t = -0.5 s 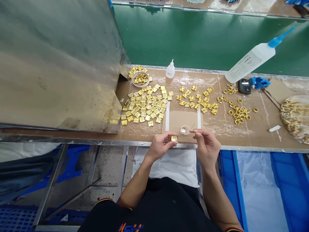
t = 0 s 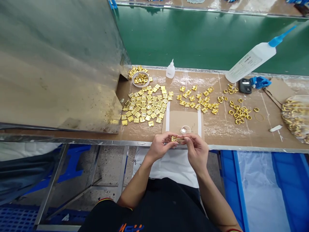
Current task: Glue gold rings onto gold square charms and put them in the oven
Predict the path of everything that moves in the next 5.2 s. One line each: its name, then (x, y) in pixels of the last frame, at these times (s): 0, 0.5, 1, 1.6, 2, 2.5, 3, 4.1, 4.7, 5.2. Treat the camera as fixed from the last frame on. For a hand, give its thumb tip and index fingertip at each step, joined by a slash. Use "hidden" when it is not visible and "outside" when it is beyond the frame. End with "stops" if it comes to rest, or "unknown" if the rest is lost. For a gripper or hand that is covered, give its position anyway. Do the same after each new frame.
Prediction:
thin glue applicator stick: (181, 138) (180, 139) (180, 138) (180, 139) (180, 139) (180, 139) (180, 139) (191, 134) (180, 139) (179, 139)
right hand: (185, 136)/(181, 138) (182, 137)/(178, 138) (182, 137)/(178, 140) (183, 137)/(179, 138) (184, 137)/(180, 139) (184, 136)/(179, 140) (182, 136)/(177, 140) (195, 133)/(190, 134) (183, 137)/(178, 139) (183, 137)/(178, 141)

